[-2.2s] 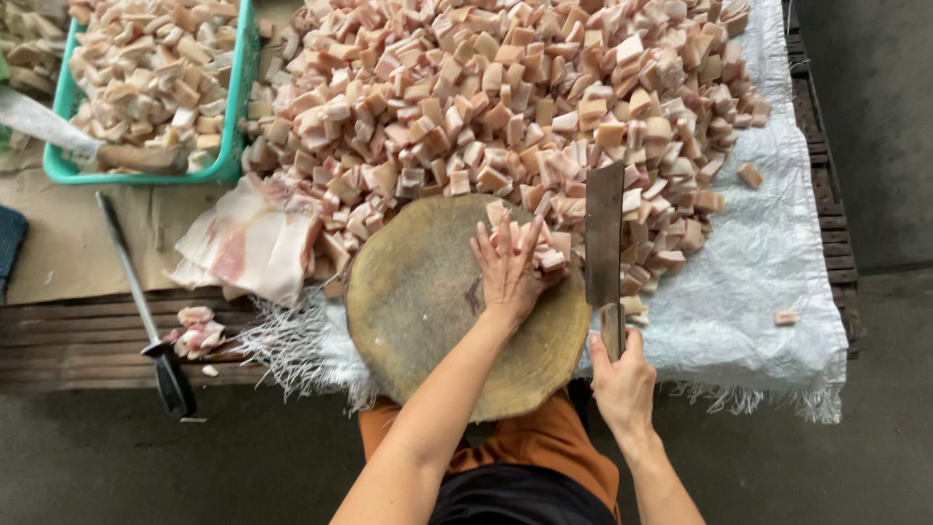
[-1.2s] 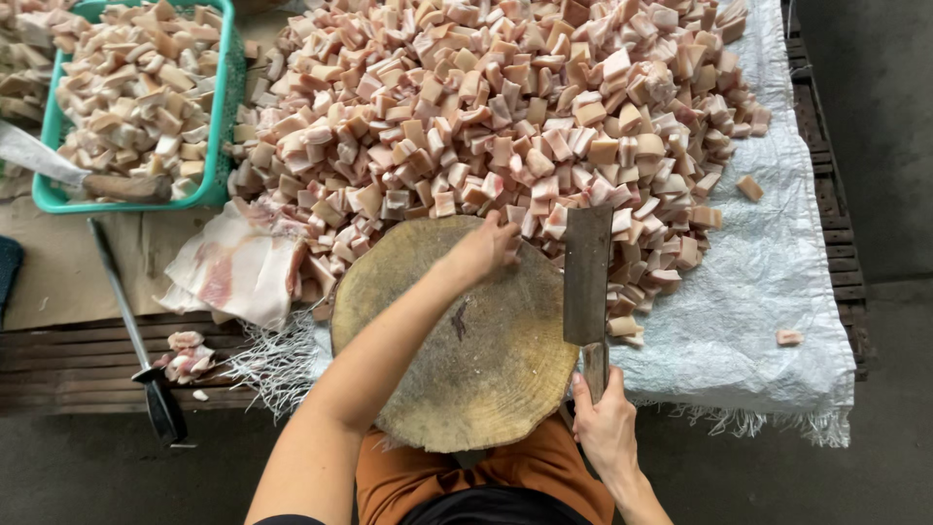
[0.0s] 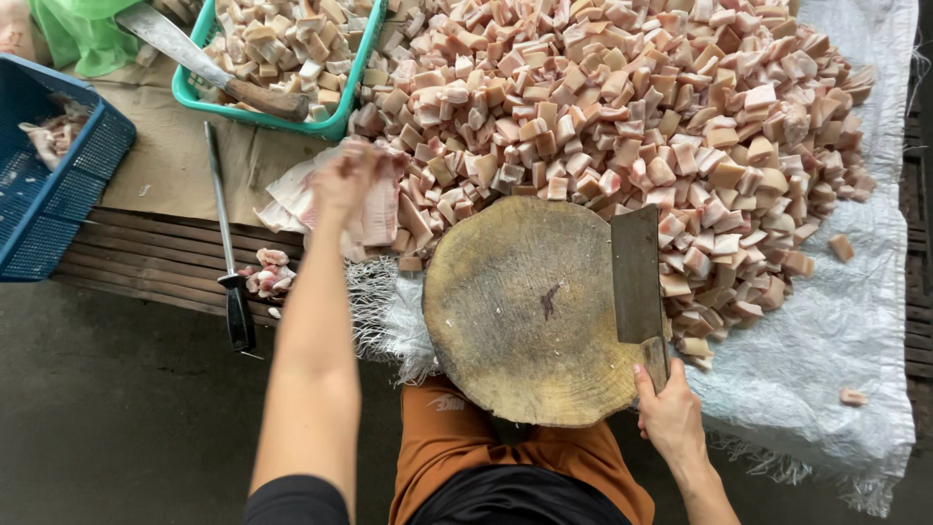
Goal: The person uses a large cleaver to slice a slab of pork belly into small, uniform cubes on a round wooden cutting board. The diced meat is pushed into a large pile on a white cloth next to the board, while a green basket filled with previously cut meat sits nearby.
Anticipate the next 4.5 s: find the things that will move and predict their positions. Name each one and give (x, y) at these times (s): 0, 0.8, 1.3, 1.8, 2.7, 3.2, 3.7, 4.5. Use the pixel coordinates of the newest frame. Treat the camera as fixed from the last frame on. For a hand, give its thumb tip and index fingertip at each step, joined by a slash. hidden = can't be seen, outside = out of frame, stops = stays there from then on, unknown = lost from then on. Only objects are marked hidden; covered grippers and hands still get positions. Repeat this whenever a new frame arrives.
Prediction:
large cleaver: (639, 292) (637, 301) (639, 293) (580, 269) (545, 212) (560, 284) (552, 193) (588, 328)
pork belly slab with a red patch: (350, 201) (499, 238) (525, 301) (524, 304) (516, 272) (516, 318) (522, 311) (515, 320)
left hand: (361, 164)/(348, 162) (510, 259)/(508, 252) (470, 299)/(452, 278) (491, 291)/(475, 294) (506, 269)/(488, 271) (540, 273)/(538, 253) (535, 268)/(539, 256) (521, 305)/(535, 290)
right hand: (635, 366)/(649, 372) (635, 375)/(650, 373) (643, 364)/(652, 364) (596, 342)/(610, 330) (560, 273)/(581, 269) (568, 359)/(590, 346) (559, 260)/(579, 256) (616, 413)/(630, 395)

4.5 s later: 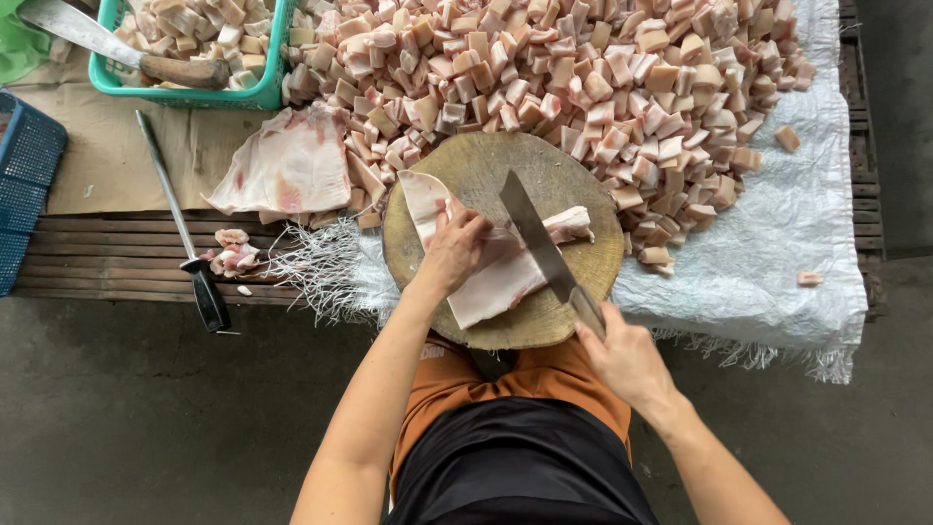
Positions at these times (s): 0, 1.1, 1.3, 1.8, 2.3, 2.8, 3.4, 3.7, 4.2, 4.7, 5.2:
large cleaver: (542, 251) (646, 224) (630, 241) (632, 243) (636, 244) stops
pork belly slab with a red patch: (474, 260) (442, 237) (431, 233) (417, 238) stops
ragged pork trimming: (561, 226) (561, 226) (561, 226) (578, 231) (577, 236) (530, 237) (551, 234) (542, 249) (552, 247) (548, 242) (567, 256)
left hand: (478, 244)/(489, 228) (536, 269)/(528, 237) (509, 276)/(506, 249) (560, 263)/(547, 225) (546, 264)/(558, 238) (525, 206)/(530, 219) (566, 238)/(556, 235) (513, 217)/(514, 215) (530, 254)/(528, 249) (556, 243)/(541, 231) (540, 265)/(520, 256)
right hand: (579, 323)/(591, 306) (640, 311)/(645, 318) (629, 316)/(636, 320) (629, 316)/(636, 318) (629, 316)/(639, 321) (628, 316)/(638, 319) (629, 315)/(640, 320) (629, 314)/(642, 318) (629, 316)/(643, 320) (622, 318)/(637, 322) (624, 320)/(634, 325)

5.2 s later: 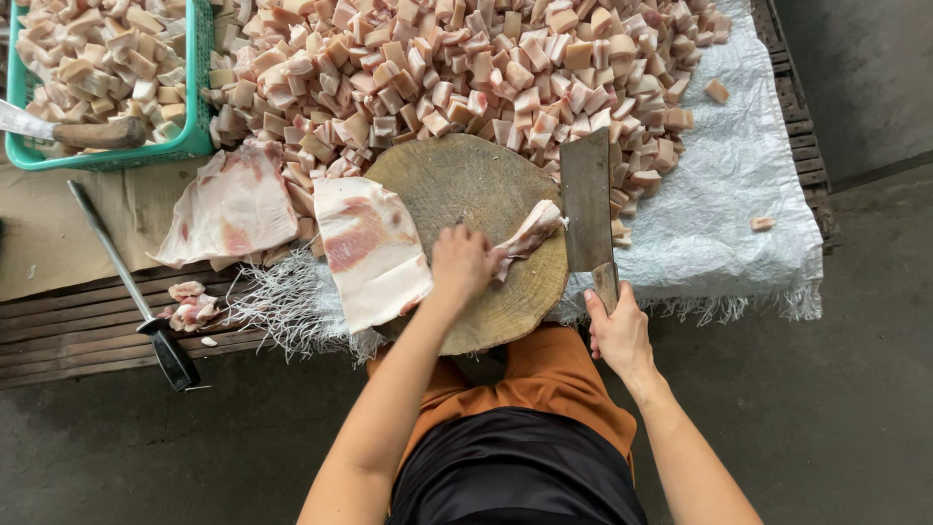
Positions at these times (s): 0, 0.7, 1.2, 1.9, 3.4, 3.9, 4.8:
large cleaver: (589, 216) (504, 212) (499, 208) (507, 144) (512, 210) (489, 219) (482, 224)
ragged pork trimming: (525, 238) (490, 238) (494, 235) (490, 234) (474, 231) (476, 233) (482, 236)
left hand: (500, 252)/(479, 246) (469, 243)/(461, 242) (468, 244)/(461, 245) (465, 243)/(459, 242) (465, 237)/(452, 231) (470, 234)/(461, 227) (467, 224)/(463, 219)
right hand: (586, 292)/(599, 295) (536, 288)/(549, 275) (528, 287)/(551, 276) (529, 272)/(543, 255) (541, 279)/(560, 270) (518, 290)/(538, 284) (516, 307)/(537, 285)

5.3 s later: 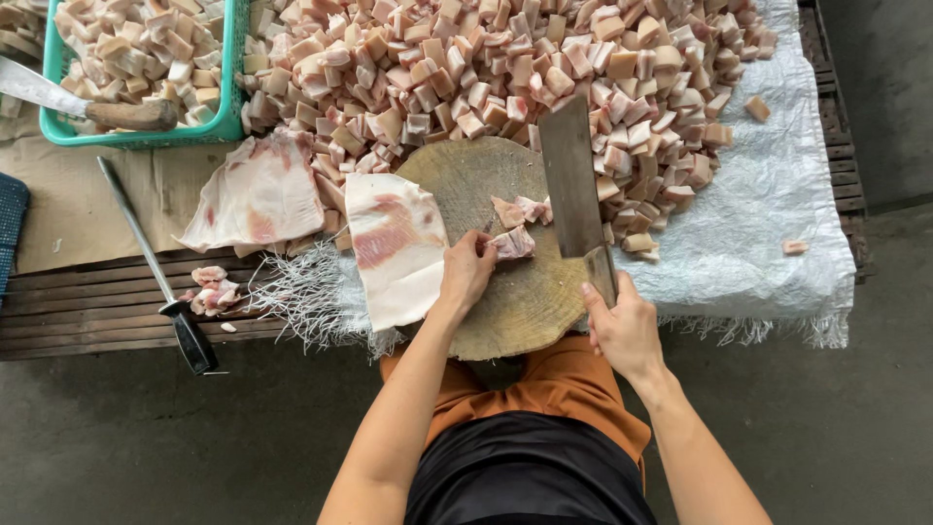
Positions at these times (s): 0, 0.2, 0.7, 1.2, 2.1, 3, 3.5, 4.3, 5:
large cleaver: (576, 197) (566, 158) (537, 217) (501, 229) (625, 190) (559, 216) (562, 226) (584, 224) (528, 199)
pork belly slab with a red patch: (395, 245) (395, 245) (395, 245) (395, 245) (395, 245) (395, 245) (395, 245) (421, 231) (469, 241)
ragged pork trimming: (510, 244) (506, 243) (499, 234) (528, 224) (556, 211) (456, 231) (333, 111) hidden hidden
left hand: (492, 246)/(488, 241) (488, 245)/(481, 240) (492, 235)/(492, 231) (492, 240)/(485, 239) (576, 236)/(552, 184) (438, 199)/(464, 202) (321, 68)/(327, 72) (422, 260)/(440, 251) (428, 231)/(412, 239)
right hand: (583, 286)/(592, 287) (568, 287)/(578, 284) (558, 294)/(571, 288) (528, 303)/(550, 293) (617, 275)/(621, 283) (573, 302)/(571, 298) (581, 301)/(595, 281) (591, 302)/(608, 284) (554, 290)/(566, 269)

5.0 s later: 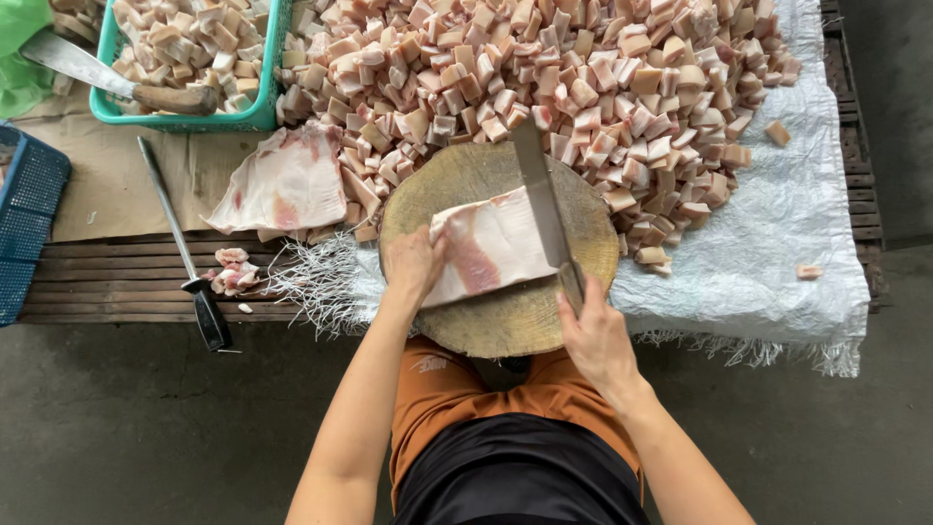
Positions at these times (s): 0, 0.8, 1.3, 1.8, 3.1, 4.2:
large cleaver: (545, 211) (518, 228) (507, 170) (513, 200) (533, 244) (565, 117)
pork belly slab with a red patch: (484, 248) (475, 269) (476, 260) (481, 259) (476, 271) (469, 262)
rectangular pork strip: hidden hidden hidden hidden (534, 220) (524, 200)
left hand: (445, 235)/(429, 242) (451, 240)/(441, 221) (472, 232)/(466, 212) (476, 231)/(474, 220) (457, 251)/(470, 246) (466, 230)/(461, 215)
right hand: (564, 301)/(577, 282) (536, 288)/(556, 268) (529, 236)/(547, 228) (529, 263)/(553, 246) (560, 316)/(577, 298) (545, 267)/(562, 255)

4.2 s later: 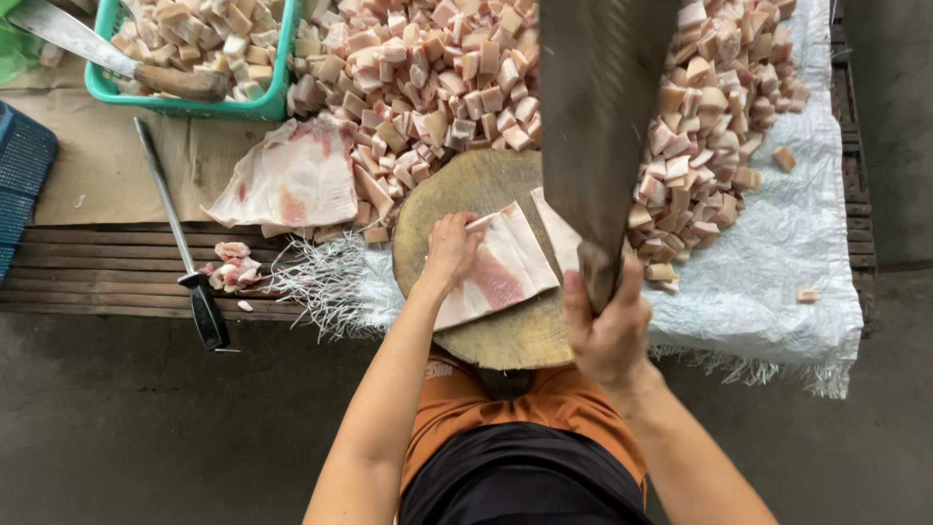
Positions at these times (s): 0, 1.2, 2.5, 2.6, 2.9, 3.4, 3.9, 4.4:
large cleaver: (601, 131) (528, 260) (548, 212) (553, 168) (513, 236) (475, 171) (532, 189) (519, 254)
pork belly slab with a red patch: (488, 270) (489, 290) (498, 270) (498, 271) (488, 280) (481, 276) (490, 273) (490, 284)
rectangular pork strip: hidden (543, 251) (557, 226) stops
left hand: (480, 235)/(475, 219) (464, 265)/(480, 249) (485, 221)/(480, 195) (459, 212)/(450, 185) (471, 224)/(463, 205) (485, 232)/(477, 227) (462, 242)/(471, 224) (461, 264)/(470, 241)
right hand: (573, 280)/(587, 268) (556, 337)/(573, 319) (575, 301)/(586, 291) (588, 299)/(596, 286) (532, 305)/(551, 289) (501, 241)/(519, 228) (556, 270)/(567, 265) (555, 325)/(572, 311)

